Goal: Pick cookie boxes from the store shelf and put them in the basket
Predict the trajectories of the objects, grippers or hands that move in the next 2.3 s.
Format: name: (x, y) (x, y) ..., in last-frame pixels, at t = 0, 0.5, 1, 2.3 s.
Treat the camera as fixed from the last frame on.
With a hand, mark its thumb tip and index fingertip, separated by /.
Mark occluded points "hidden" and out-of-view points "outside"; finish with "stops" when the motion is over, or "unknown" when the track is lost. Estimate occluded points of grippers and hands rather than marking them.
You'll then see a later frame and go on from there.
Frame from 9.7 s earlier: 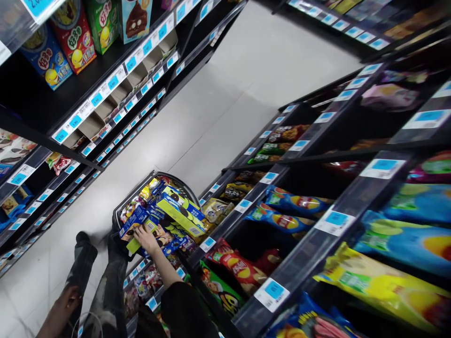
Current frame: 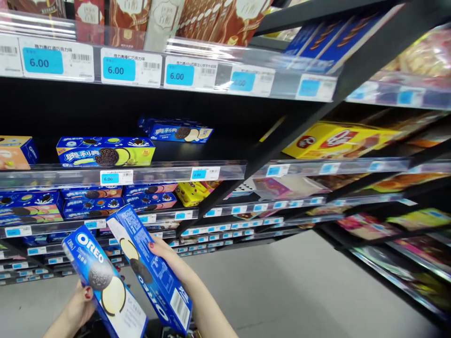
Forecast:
blue Oreo cheese cookie box: (151, 269) (130, 257) (141, 272) hidden
blue Oreo cheese cookie box: (104, 284) (104, 265) (104, 276) (123, 275)
left hand: (92, 286)/(95, 282) (123, 283)/(115, 257) (108, 260)/(103, 247) (112, 248)/(130, 259)
right hand: (145, 242)/(133, 234) (126, 280)/(128, 240) (141, 265)/(139, 248) unknown

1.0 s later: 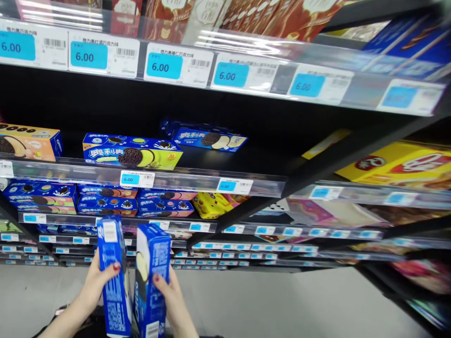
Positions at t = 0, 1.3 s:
blue Oreo cheese cookie box: (113, 276) (132, 278)
left hand: (119, 261)/(114, 246) (123, 249)/(140, 263)

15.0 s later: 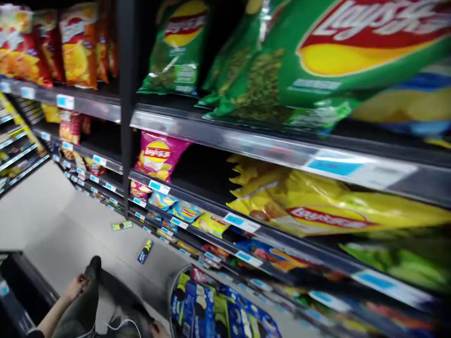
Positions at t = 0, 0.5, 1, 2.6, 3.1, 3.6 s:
blue and lime-green Oreo box: (122, 225) (122, 225) (122, 225) hidden hidden (207, 273)
blue and lime-green Oreo box: (145, 251) (145, 251) (155, 245) outside (256, 337) outside
left hand: (88, 277)/(87, 279) (109, 235)/(106, 235) (128, 223)/(127, 218) unknown

